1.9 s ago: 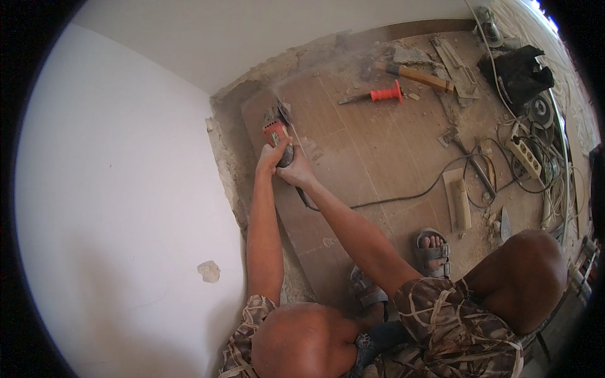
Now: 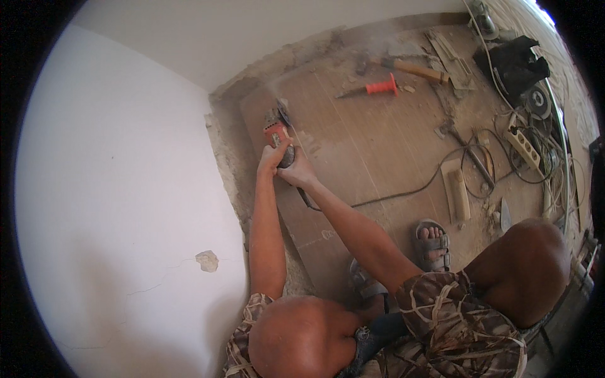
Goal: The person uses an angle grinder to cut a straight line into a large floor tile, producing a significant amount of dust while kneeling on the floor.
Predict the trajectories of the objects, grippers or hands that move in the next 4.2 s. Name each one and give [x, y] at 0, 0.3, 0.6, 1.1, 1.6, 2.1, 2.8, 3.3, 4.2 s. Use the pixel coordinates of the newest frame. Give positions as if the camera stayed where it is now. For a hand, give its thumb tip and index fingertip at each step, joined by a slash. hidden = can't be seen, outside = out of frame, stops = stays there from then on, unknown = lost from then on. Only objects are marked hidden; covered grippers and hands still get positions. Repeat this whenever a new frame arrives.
orange and black angle grinder: [278, 132] [278, 134] [278, 137] [279, 139] [281, 141] [282, 145] [284, 149] [285, 152] [286, 158]
left hand: [290, 138]/[286, 146] [290, 139]/[286, 146] [290, 141]/[287, 147] [292, 144]/[288, 149] [294, 147]/[289, 152] [294, 150]/[290, 156] [297, 153]/[294, 158] [297, 156]/[293, 160] [298, 164]/[296, 168]
right hand: [276, 170]/[293, 150] [274, 172]/[292, 152] [276, 174]/[294, 153] [278, 177]/[295, 156] [279, 179]/[296, 159] [282, 182]/[298, 159] [283, 187]/[301, 163] [283, 191]/[301, 167] [286, 197]/[302, 173]

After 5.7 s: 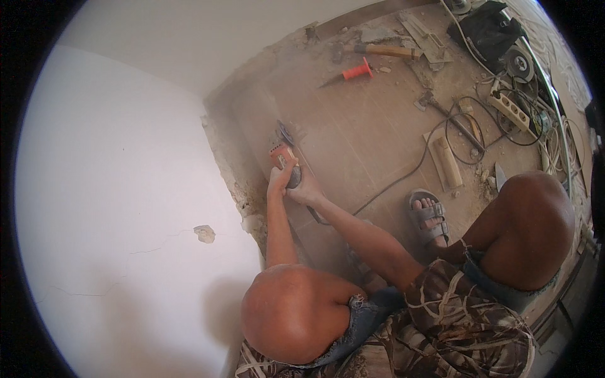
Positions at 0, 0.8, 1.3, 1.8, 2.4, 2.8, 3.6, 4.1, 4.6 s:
orange and black angle grinder: [284, 155] [284, 158] [285, 159] [274, 158] [250, 140] [250, 152] [325, 154] [279, 157] [285, 152]
left hand: [295, 159]/[292, 165] [296, 163]/[293, 168] [297, 164]/[295, 170] [286, 162]/[282, 161] [260, 145]/[253, 146] [266, 155]/[258, 157] [342, 161]/[335, 161] [294, 164]/[288, 164] [297, 158]/[293, 157]
right hand: [283, 190]/[298, 169] [284, 196]/[301, 173] [285, 197]/[300, 175] [278, 198]/[295, 168] [256, 183]/[269, 161] [257, 190]/[270, 171] [328, 193]/[340, 171] [284, 193]/[296, 175] [287, 186]/[301, 170]

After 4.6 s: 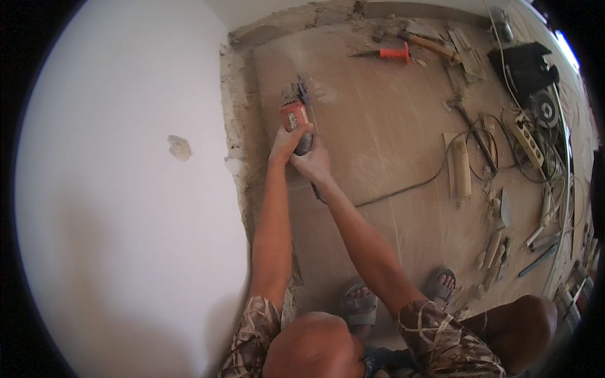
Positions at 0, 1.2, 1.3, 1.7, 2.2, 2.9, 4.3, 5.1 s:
left hand: [309, 124]/[302, 123] [307, 124]/[300, 124] [307, 123]/[301, 124] [308, 123]/[301, 124] [308, 123]/[303, 125] [307, 123]/[301, 128] [308, 129]/[303, 132] [309, 133]/[303, 136]

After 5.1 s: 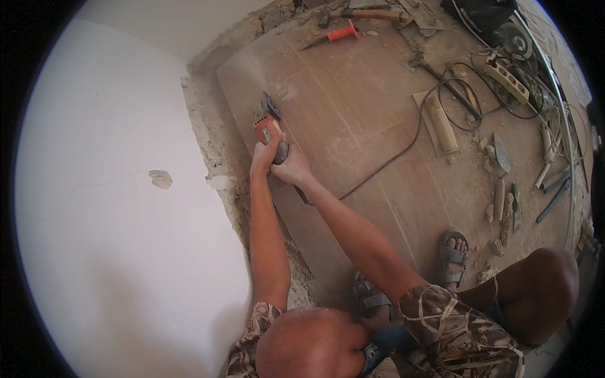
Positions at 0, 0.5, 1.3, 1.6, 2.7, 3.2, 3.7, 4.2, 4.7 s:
orange and black angle grinder: [270, 129] [272, 132] [274, 137] [275, 138] [277, 142] [277, 144] [278, 145] [279, 148] [281, 150]
left hand: [283, 133]/[281, 139] [285, 137]/[282, 142] [288, 143]/[284, 146] [289, 144]/[285, 148] [290, 148]/[286, 150] [292, 151]/[288, 154] [292, 152]/[289, 154] [294, 155]/[290, 155] [294, 156]/[291, 159]
right hand: [270, 166]/[288, 149] [273, 170]/[291, 153] [274, 177]/[291, 156] [274, 177]/[291, 158] [277, 182]/[294, 163] [278, 184]/[295, 163] [280, 186]/[299, 166] stops

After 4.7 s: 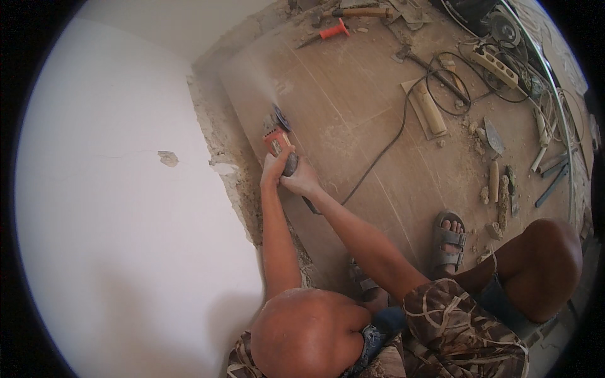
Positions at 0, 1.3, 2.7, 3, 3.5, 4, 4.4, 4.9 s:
orange and black angle grinder: [279, 141] [282, 145] [285, 153] [286, 154] [287, 155] [288, 157] [289, 159] [290, 162]
left hand: [291, 146]/[289, 150] [295, 152]/[293, 155] [299, 159]/[296, 162] [299, 159]/[296, 161] [300, 161]/[298, 165] [302, 163]/[300, 167] [304, 164]/[300, 166] [305, 168]/[302, 171]
right hand: [279, 178]/[298, 160] [283, 183]/[302, 164] [285, 189]/[304, 173] [287, 190]/[304, 173] [288, 193]/[305, 175] [288, 196]/[306, 176] [290, 196]/[307, 179] [292, 201]/[310, 182]

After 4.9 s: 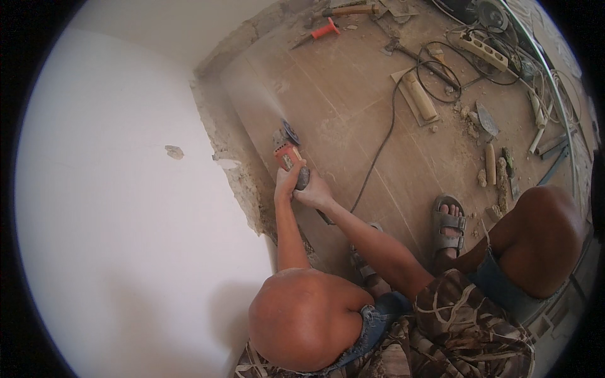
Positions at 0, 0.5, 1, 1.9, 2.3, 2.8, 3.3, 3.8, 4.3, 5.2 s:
orange and black angle grinder: [289, 156] [289, 158] [293, 161] [296, 167] [296, 170] [265, 142] [261, 153] [260, 154] [276, 148] [276, 146]
black power cord: [387, 137] [387, 137] [387, 137] [387, 137] [387, 137] [387, 137] [394, 151] [416, 162] [489, 230] [489, 230]
left hand: [303, 161]/[302, 164] [303, 163]/[301, 165] [307, 167]/[304, 169] [310, 173]/[306, 173] [310, 177]/[302, 173] [268, 144]/[277, 146] [272, 154]/[276, 158] [272, 158]/[268, 161] [285, 149]/[291, 155] [286, 149]/[293, 157]
right hand: [292, 192]/[309, 175] [292, 195]/[310, 176] [296, 198]/[313, 179] [299, 203]/[316, 186] [300, 207]/[315, 184] [286, 187]/[295, 148] [412, 126]/[403, 126] [476, 93]/[475, 90] [545, 199]/[538, 182] [421, 108]/[407, 96]

